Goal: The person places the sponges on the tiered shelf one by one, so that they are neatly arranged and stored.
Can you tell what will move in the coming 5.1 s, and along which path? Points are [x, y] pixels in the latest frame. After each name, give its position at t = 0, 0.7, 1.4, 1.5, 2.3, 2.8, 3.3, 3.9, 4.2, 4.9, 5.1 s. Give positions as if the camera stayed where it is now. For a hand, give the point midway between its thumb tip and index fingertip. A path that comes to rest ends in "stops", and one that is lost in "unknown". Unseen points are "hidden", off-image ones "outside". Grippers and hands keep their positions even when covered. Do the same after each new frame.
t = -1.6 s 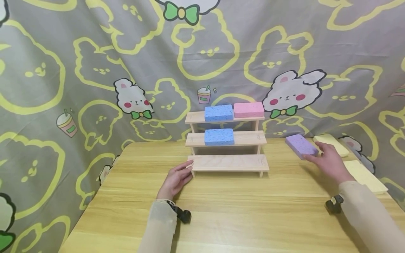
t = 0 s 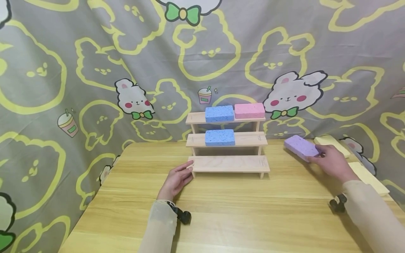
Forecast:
purple sponge: [301, 148] [298, 151] [295, 154] [294, 154] [290, 158] [281, 158] [269, 159] [259, 154] [257, 146] [253, 136] [253, 136]
right hand: [314, 152] [313, 155] [312, 158] [311, 159] [305, 160] [296, 159] [283, 158] [274, 153] [272, 146] [265, 136] [266, 135]

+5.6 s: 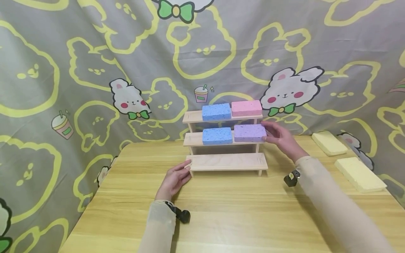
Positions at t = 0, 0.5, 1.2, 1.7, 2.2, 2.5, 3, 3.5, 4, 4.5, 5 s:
yellow sponge: [359, 174] [359, 174] [359, 174] [359, 174] [359, 174] [359, 174] [357, 176] [350, 173] [343, 169] [323, 168] [311, 168]
right hand: [263, 130] [274, 132] [291, 143] [306, 149] [337, 157] [359, 166] [371, 178] unknown

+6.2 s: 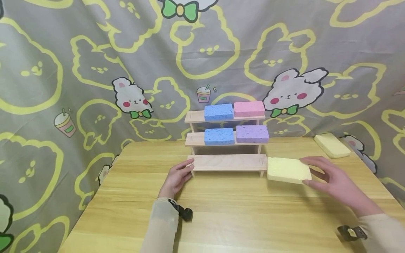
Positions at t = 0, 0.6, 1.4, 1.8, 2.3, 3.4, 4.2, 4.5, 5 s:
yellow sponge: [289, 170] [276, 170] [260, 168] [256, 168] [251, 169] [229, 164] [218, 163] stops
right hand: [305, 172] [291, 171] [274, 169] [270, 169] [265, 169] [240, 164] [229, 160] [235, 159] [248, 158]

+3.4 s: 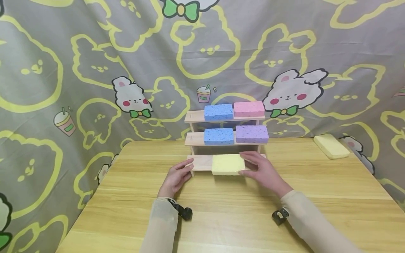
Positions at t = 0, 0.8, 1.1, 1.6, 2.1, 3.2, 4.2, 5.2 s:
yellow sponge: [228, 164] [217, 163] stops
right hand: [240, 164] [229, 160] [234, 159] [248, 159] [260, 160] [303, 162] [338, 152] [341, 152]

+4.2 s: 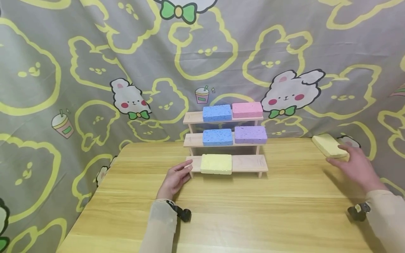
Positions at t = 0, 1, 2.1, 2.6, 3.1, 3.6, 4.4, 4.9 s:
yellow sponge: [330, 146] [328, 145] [331, 151] [332, 153] [326, 158] [318, 163] [312, 169] [306, 167]
right hand: [336, 151] [339, 152] [346, 151] [348, 157] [343, 161] [337, 165] [328, 170] [322, 168]

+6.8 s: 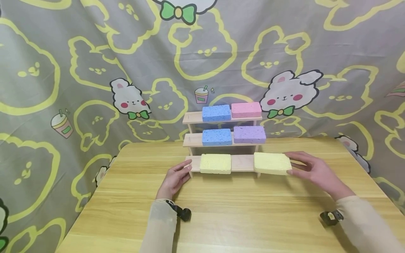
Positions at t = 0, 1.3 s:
yellow sponge: [272, 163] [250, 162]
right hand: [289, 163] [265, 161]

